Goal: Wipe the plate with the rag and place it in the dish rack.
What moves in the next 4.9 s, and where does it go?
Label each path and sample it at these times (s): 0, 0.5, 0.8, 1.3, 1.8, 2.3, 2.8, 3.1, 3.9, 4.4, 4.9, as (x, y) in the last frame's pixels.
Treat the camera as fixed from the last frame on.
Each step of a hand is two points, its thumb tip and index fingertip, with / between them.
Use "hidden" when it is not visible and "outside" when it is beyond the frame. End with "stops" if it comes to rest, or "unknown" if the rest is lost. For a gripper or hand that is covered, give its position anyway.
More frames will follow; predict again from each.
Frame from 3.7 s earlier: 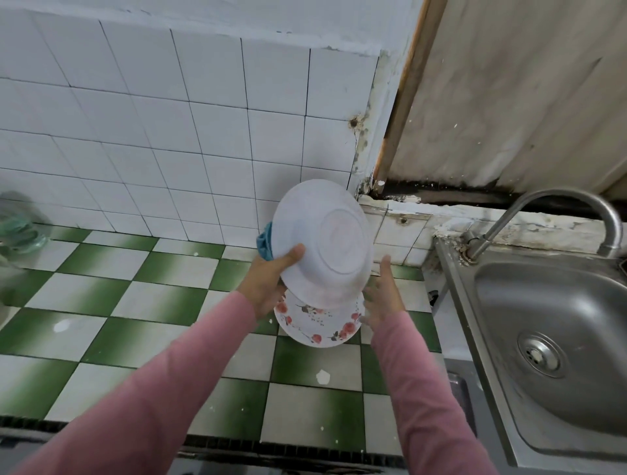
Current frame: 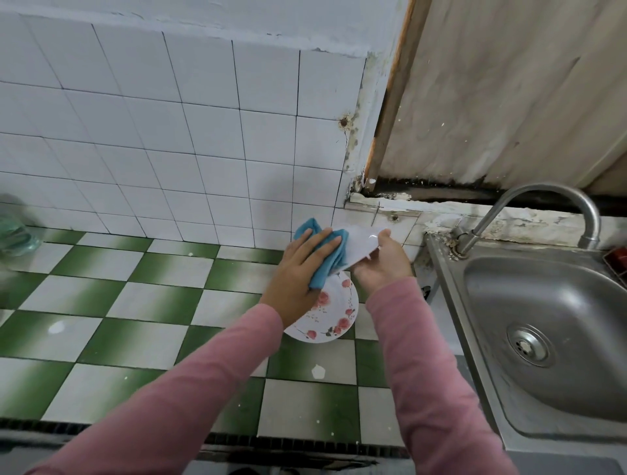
white rose-patterned plate: (351, 247) (338, 260) (369, 266) outside outside outside outside outside outside outside outside
blue rag: (324, 252) (268, 235) (293, 230) (492, 313) outside outside outside outside outside outside outside
left hand: (327, 275)/(334, 235) (296, 235)/(292, 235) (327, 233)/(322, 233) (513, 329)/(499, 307) outside outside outside outside outside outside outside
right hand: (375, 226)/(355, 232) (376, 264)/(405, 281) (399, 284)/(401, 280) outside unknown

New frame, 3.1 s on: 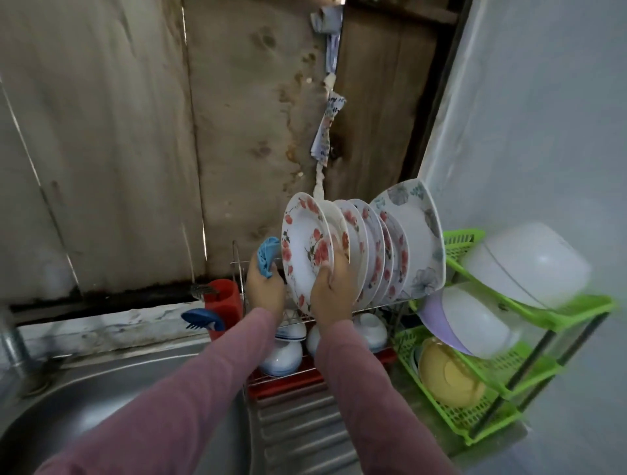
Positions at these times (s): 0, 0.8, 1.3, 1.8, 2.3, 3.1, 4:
blue rag: (268, 256) (271, 264) (235, 345) outside hidden outside outside
left hand: (272, 266)/(266, 248) (279, 270)/(272, 257) (241, 346)/(228, 332) outside unknown
right hand: (329, 264)/(331, 235) (309, 254)/(326, 227) (280, 329)/(289, 295) outside outside outside outside

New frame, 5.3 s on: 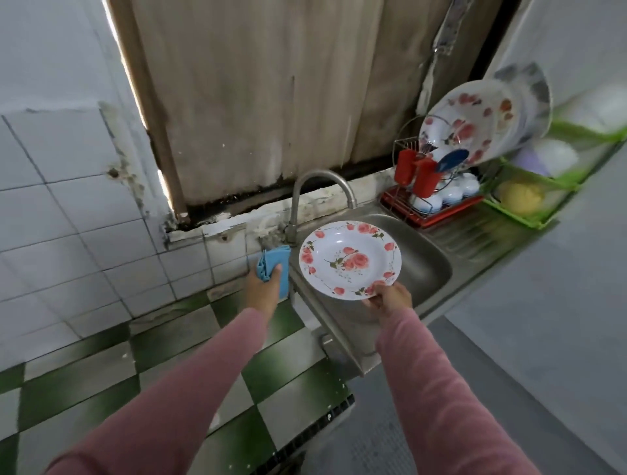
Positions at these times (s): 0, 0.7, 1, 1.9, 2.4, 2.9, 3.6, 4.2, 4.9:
white rose-patterned plate: (350, 260) (390, 238) (380, 244) (250, 266) (213, 282) (176, 311) (161, 316) (149, 312) (182, 282)
blue rag: (274, 267) (342, 238) (328, 243) (261, 287) (197, 282) (172, 278) (119, 279) (150, 280) (177, 330)
left hand: (278, 265)/(274, 262) (345, 236)/(337, 234) (331, 240)/(325, 239) (272, 294)/(268, 275) (224, 295)/(206, 260) (204, 279)/(176, 252) (156, 282)/(118, 255) (186, 284)/(145, 256) (202, 339)/(191, 303)
right hand: (373, 291)/(376, 281) (407, 247)/(405, 247) (402, 244)/(401, 241) (293, 248)/(274, 257) (262, 252)/(237, 259) (221, 267)/(190, 284) (204, 267)/(177, 284) (185, 265)/(165, 282) (203, 237)/(197, 259)

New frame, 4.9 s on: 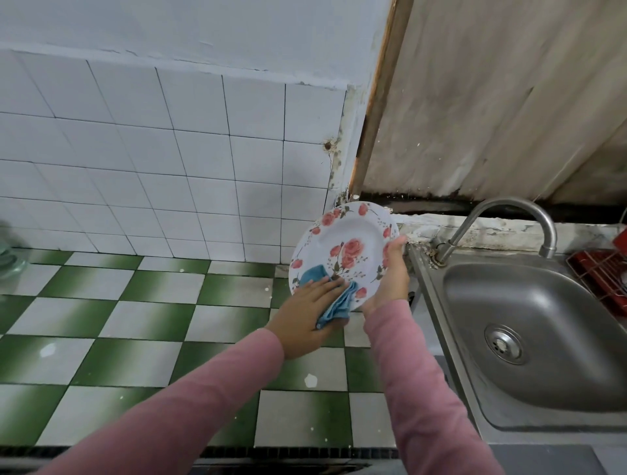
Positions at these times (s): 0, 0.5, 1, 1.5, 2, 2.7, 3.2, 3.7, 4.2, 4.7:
white rose-patterned plate: (344, 257) (319, 244) (331, 247) (311, 284) (308, 277) (308, 254) (318, 242) (407, 237) outside outside
blue rag: (328, 296) (277, 252) (258, 275) (311, 231) (297, 224) (317, 236) (280, 254) (358, 256) (560, 285) outside
left hand: (346, 314)/(346, 278) (301, 254)/(297, 248) (254, 253)/(259, 260) (308, 227)/(308, 205) (288, 223)/(299, 232) (322, 247)/(324, 216) (280, 243)/(289, 236) (382, 285)/(368, 222) (599, 288)/(588, 290) outside
right hand: (392, 228)/(365, 243) (378, 249)/(366, 271) (391, 247)/(373, 242) (333, 240)/(312, 237) (344, 242)/(324, 245) (352, 230)/(321, 231) (376, 220)/(355, 216) (460, 220)/(433, 213) outside outside

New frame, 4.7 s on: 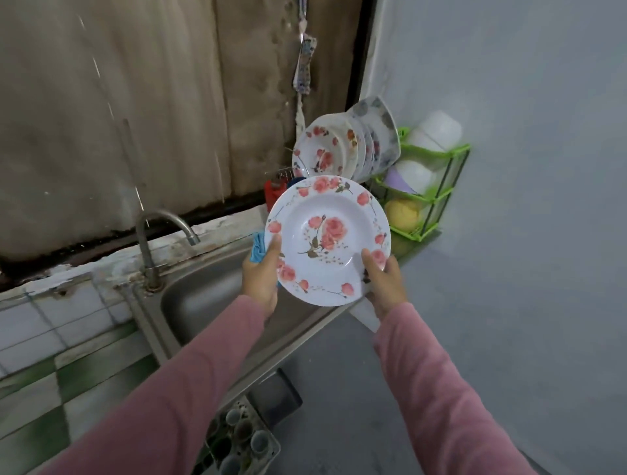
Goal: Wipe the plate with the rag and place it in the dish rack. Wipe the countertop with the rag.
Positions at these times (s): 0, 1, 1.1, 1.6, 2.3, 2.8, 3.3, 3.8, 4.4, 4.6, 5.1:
white rose-patterned plate: (327, 241) (339, 122) (333, 128) (323, 146) (344, 130) (340, 147) hidden hidden hidden hidden hidden
blue rag: (259, 247) (275, 128) (272, 129) (272, 133) (286, 134) (238, 189) (78, 427) outside outside outside outside
left hand: (281, 239)/(283, 239) (275, 125)/(276, 124) (274, 127)/(272, 125) (277, 133)/(275, 129) (284, 126)/(285, 124) (243, 191)/(239, 171) (84, 424)/(29, 382) outside outside outside outside
right hand: (360, 251)/(367, 249) (356, 134)/(352, 127) (347, 140)/(341, 139) (327, 153)/(323, 140) (318, 135)/(318, 126) (253, 163)/(223, 184) (54, 382)/(4, 433) outside outside outside outside

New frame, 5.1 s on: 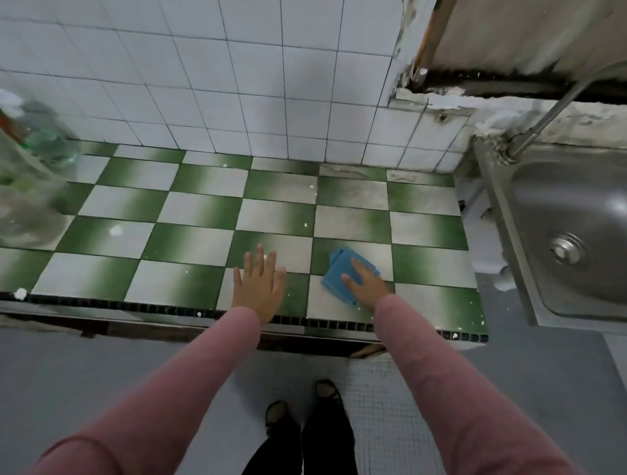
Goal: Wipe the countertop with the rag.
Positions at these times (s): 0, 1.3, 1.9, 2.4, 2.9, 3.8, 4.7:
blue rag: (348, 275) (330, 274) (371, 278) (364, 275) (334, 248) (294, 231) (288, 235)
left hand: (279, 269)/(271, 249) (244, 287)/(236, 266) (257, 285)/(251, 261) (276, 281)/(270, 257) (282, 265)/(273, 246) (253, 243)/(243, 224) (248, 246)/(241, 226)
right hand: (342, 275)/(353, 260) (312, 280)/(323, 256) (352, 285)/(363, 263) (353, 286)/(359, 263) (319, 255)/(323, 232) (289, 246)/(284, 222) (273, 253)/(275, 224)

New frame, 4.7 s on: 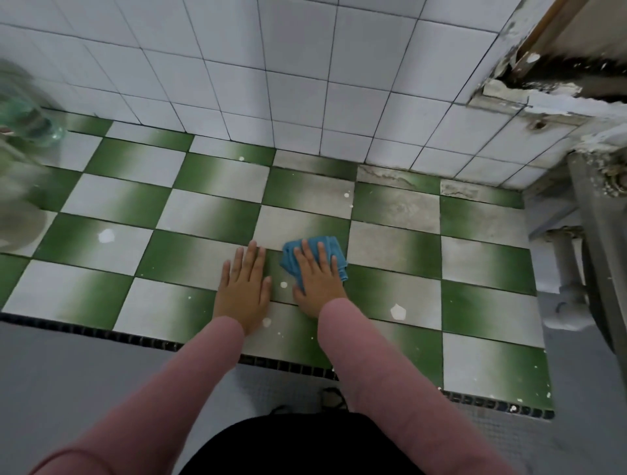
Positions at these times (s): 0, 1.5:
blue rag: (315, 260) (320, 316)
left hand: (267, 277)/(258, 246) (308, 324)/(306, 274)
right hand: (295, 282)/(299, 244) (348, 318)/(337, 299)

